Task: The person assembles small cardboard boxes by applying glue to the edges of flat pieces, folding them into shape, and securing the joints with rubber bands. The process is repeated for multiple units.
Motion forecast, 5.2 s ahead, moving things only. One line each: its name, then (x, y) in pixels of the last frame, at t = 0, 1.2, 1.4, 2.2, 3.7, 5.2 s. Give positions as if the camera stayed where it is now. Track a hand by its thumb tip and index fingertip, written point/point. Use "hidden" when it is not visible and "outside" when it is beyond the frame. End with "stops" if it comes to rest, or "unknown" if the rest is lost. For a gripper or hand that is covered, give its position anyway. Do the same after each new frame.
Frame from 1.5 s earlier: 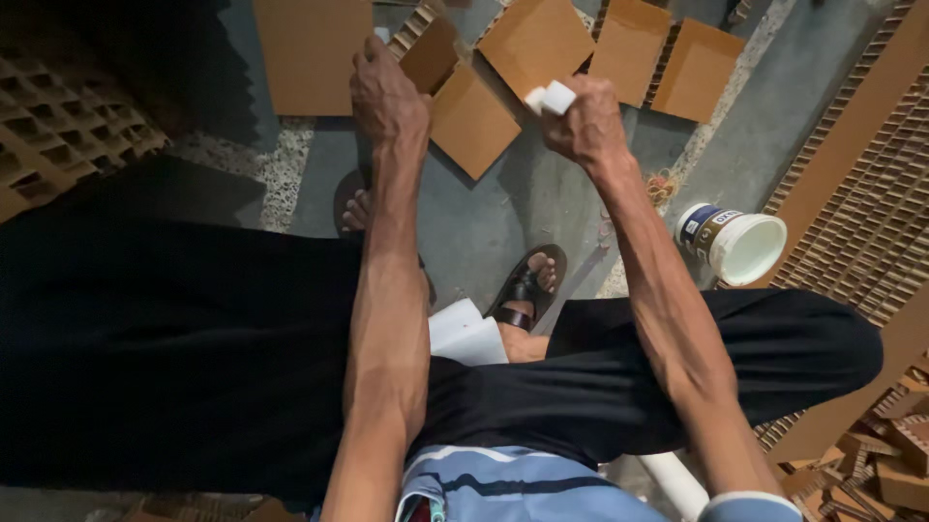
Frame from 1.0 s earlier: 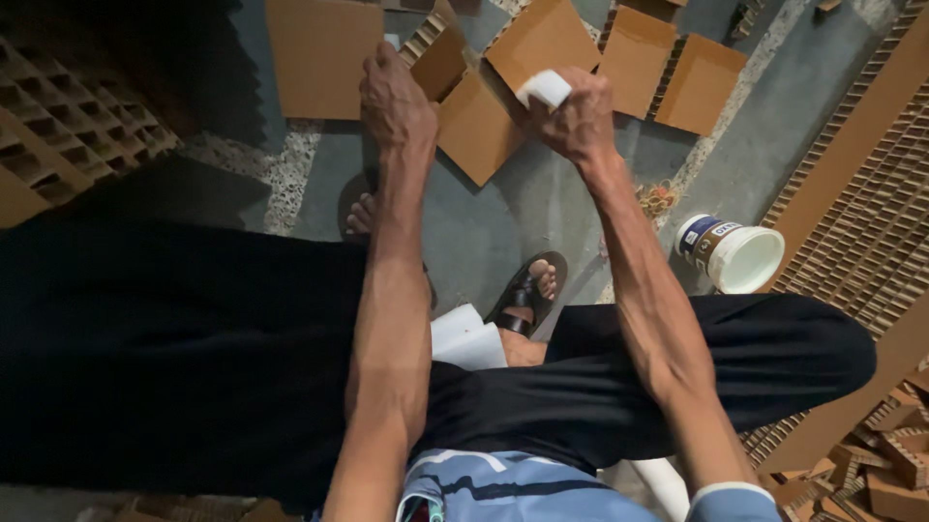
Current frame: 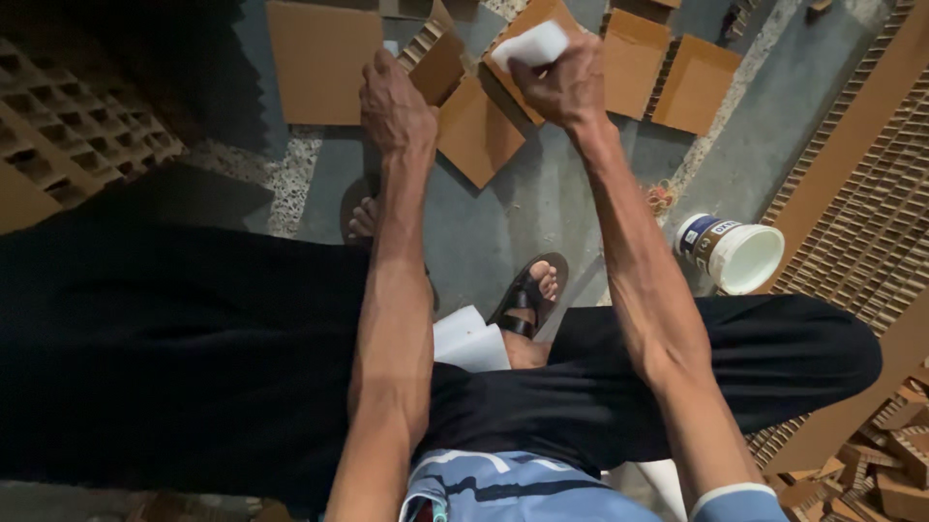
white foam glue applicator roll: (530, 46) (454, 123) (542, 114) (685, 166) (655, 150) (643, 280)
three-panel honeycomb cardboard piece: (480, 87) (474, 74) (473, 76) hidden outside outside
three-panel honeycomb cardboard piece: (325, 55) (325, 55) (325, 55) (325, 55) (538, 102) (524, 116)
left hand: (425, 103)/(388, 61) (414, 94)/(384, 58) (409, 85)/(381, 48) outside (545, 134)/(515, 63) (526, 159)/(527, 126)
right hand: (512, 56)/(515, 48) (448, 138)/(456, 118) (527, 130)/(535, 122) (692, 177)/(673, 156) (627, 151)/(642, 140) (629, 277)/(634, 265)

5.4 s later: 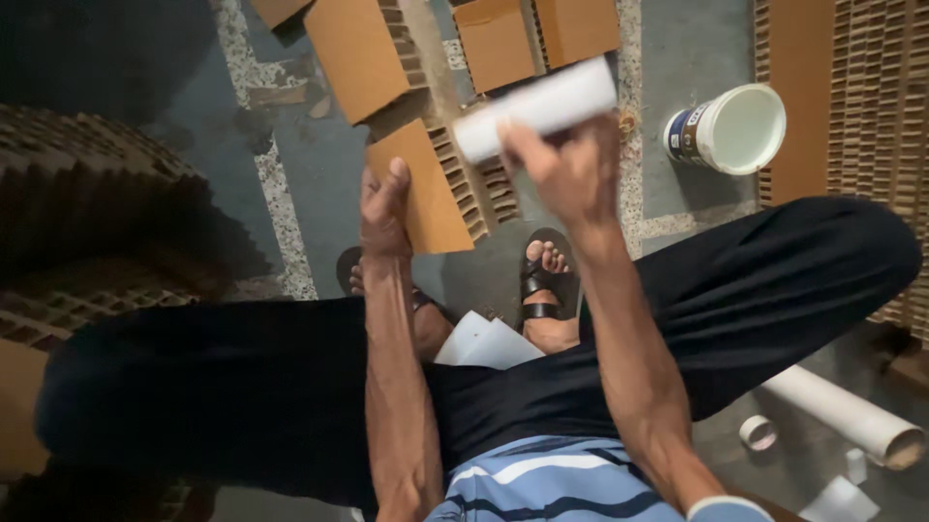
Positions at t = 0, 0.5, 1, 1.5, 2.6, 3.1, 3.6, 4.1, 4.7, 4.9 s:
white foam glue applicator roll: (534, 109) (551, 146) (704, 185) (803, 132) outside (587, 150) (587, 72) (635, 158) (710, 125) (682, 178)
three-panel honeycomb cardboard piece: (406, 128) (413, 119) (405, 94) (464, 98) (452, 91) (461, 161) (474, 207) (509, 223) (554, 224) (555, 215)
left hand: (392, 161)/(399, 136) (393, 157)/(411, 134) (392, 146)/(395, 121) (440, 118)/(428, 91) (390, 94)/(413, 80) (416, 159)/(417, 121) (433, 192)/(430, 158) (477, 197)/(477, 168) (521, 196)/(523, 159) (519, 191)/(520, 156)
right hand: (507, 125)/(507, 121) (523, 159)/(523, 152) (672, 205)/(689, 183) (783, 134)/(817, 126) (895, 97)/(888, 93) (552, 162)/(566, 140) (554, 90)/(568, 74) (600, 152)/(624, 136) (671, 140)/(682, 138) (649, 183)/(666, 175)

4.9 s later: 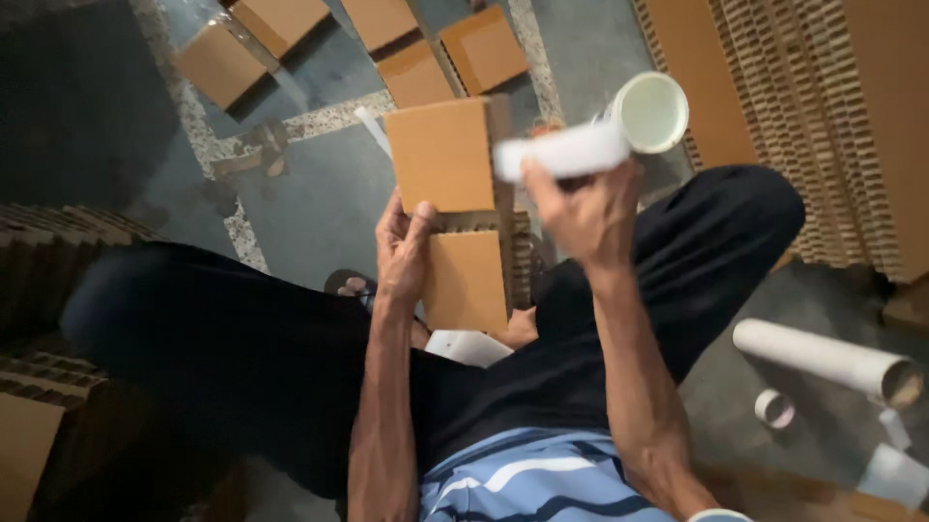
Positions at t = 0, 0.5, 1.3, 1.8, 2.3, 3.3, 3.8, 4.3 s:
white foam glue applicator roll: (562, 151) (562, 150) (570, 125) (556, 169) (561, 167) (691, 87) (673, 110) (472, 155)
three-panel honeycomb cardboard piece: (462, 218) (455, 219) (457, 232) (448, 228) (458, 231) (399, 201) (398, 189) (393, 164)
left hand: (428, 204)/(426, 171) (426, 207)/(428, 177) (421, 220)/(425, 188) (411, 217)/(418, 187) (424, 217)/(429, 187) (337, 199)/(368, 173) (345, 214)/(360, 195) (381, 219)/(390, 198)
right hand: (530, 165)/(548, 151) (532, 166)/(540, 158) (534, 139)/(536, 128) (524, 187)/(527, 174) (529, 172)/(534, 168) (671, 91)/(695, 87) (670, 100)/(674, 111) (452, 171)/(458, 150)

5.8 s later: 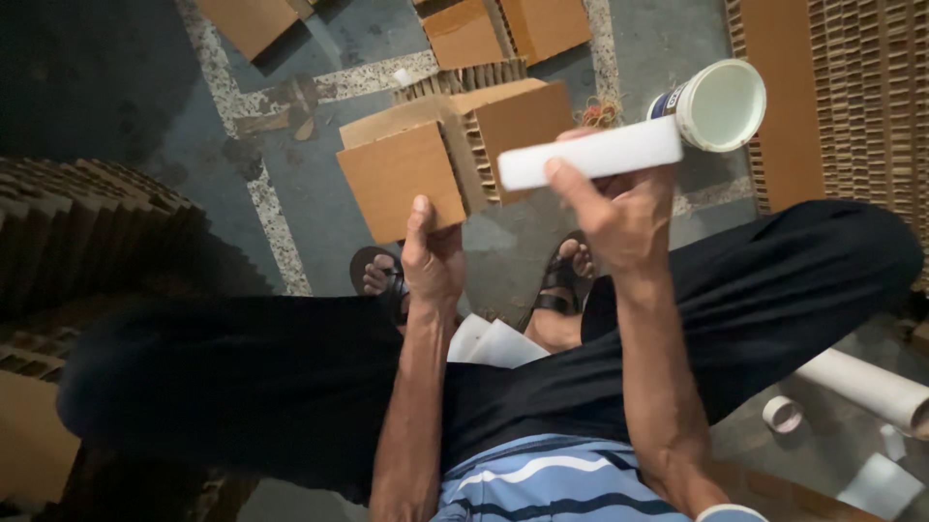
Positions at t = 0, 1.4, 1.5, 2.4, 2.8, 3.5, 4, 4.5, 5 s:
white foam glue applicator roll: (589, 154) (446, 116) (455, 115) (590, 131) (483, 145) (801, 85) (778, 103) (453, 149) (405, 106)
three-panel honeycomb cardboard piece: (454, 149) (274, 117) (282, 109) (380, 133) (419, 128) (418, 122) (431, 121) (415, 112) (406, 110)
thin white foam strip: (404, 78) (417, 85) (424, 99) (397, 175) stops
left hand: (419, 207)/(429, 182) (257, 183)/(260, 148) (263, 180)/(267, 148) (387, 198)/(397, 188) (417, 195)/(402, 205) (397, 202)/(388, 216) (415, 187)/(391, 201) (410, 177)/(385, 198) (411, 172)/(386, 193)
right hand: (554, 174)/(564, 151) (443, 111)/(439, 124) (456, 109)/(448, 118) (598, 123)/(569, 119) (480, 151)/(489, 133) (791, 82)/(800, 91) (790, 85)/(793, 100) (448, 155)/(455, 135) (399, 115)/(405, 100)

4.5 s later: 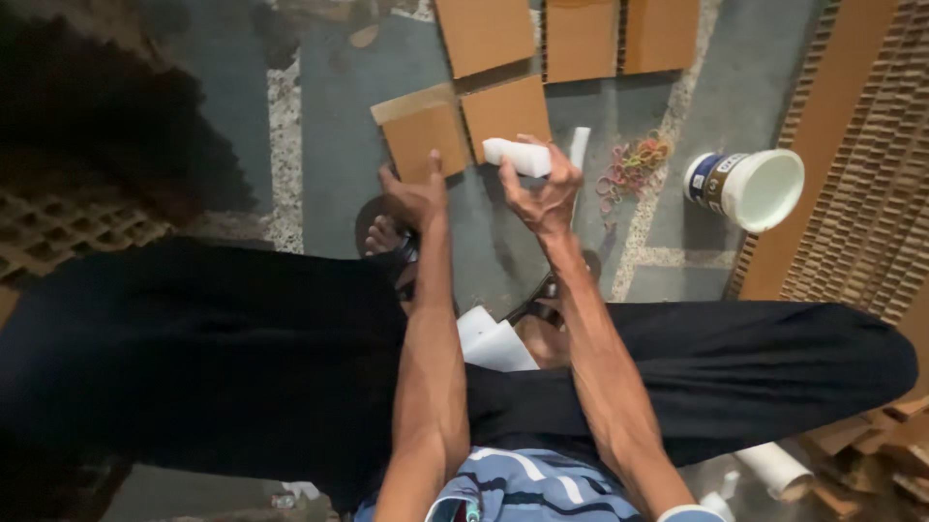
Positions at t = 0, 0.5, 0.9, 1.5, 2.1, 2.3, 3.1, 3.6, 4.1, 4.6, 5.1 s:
white foam glue applicator roll: (518, 155) (481, 85) (527, 124) outside outside outside (498, 50) (479, 43) (494, 55) (459, 25) (478, 22)
three-panel honeycomb cardboard piece: (472, 87) (468, 82) (475, 76) (482, 80) (488, 75) (487, 77) (433, 65) (426, 56) stops
left hand: (436, 152)/(397, 162) (440, 148)/(402, 157) (445, 148)/(409, 158) (452, 148)/(417, 156) (455, 145)/(416, 153) (455, 147)/(416, 155) (361, 70)/(314, 17) (472, 148)/(458, 109) (470, 146)/(459, 110) (470, 152)/(461, 114) (468, 156)/(458, 109)
right hand: (511, 159)/(527, 141) (473, 91)/(487, 79) (516, 133)/(530, 131) outside outside outside (487, 58)/(501, 36) (467, 49)/(478, 36) (489, 68)/(499, 62) (454, 35)/(465, 33) (466, 42)/(478, 17)

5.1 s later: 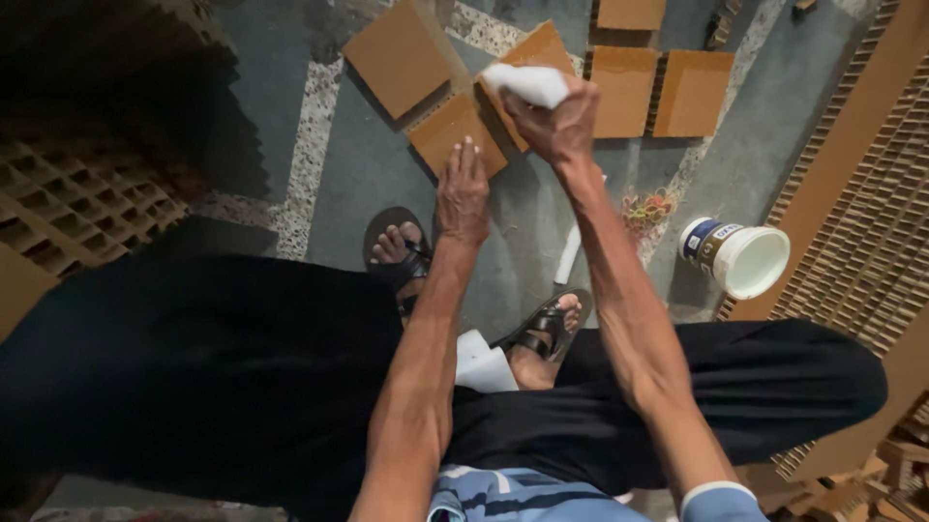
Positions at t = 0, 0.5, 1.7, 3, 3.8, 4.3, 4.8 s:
white foam glue applicator roll: (525, 84) (555, 145) (678, 233) (651, 274) stops
three-panel honeycomb cardboard piece: (644, 78) (644, 78) (644, 78) (644, 78) (609, 88) (602, 84) (606, 101)
left hand: (474, 194)/(474, 150) (469, 187)/(470, 147) (459, 185)/(464, 156) (443, 190)/(445, 160) (487, 178)/(506, 146) (508, 180)/(533, 136) (500, 196)/(517, 164)
right hand: (505, 97)/(518, 76) (536, 148)/(543, 133) (642, 240)/(689, 227) (543, 175)/(551, 152) (636, 132)/(671, 126) (606, 144)/(640, 136) (595, 155)/(627, 143)

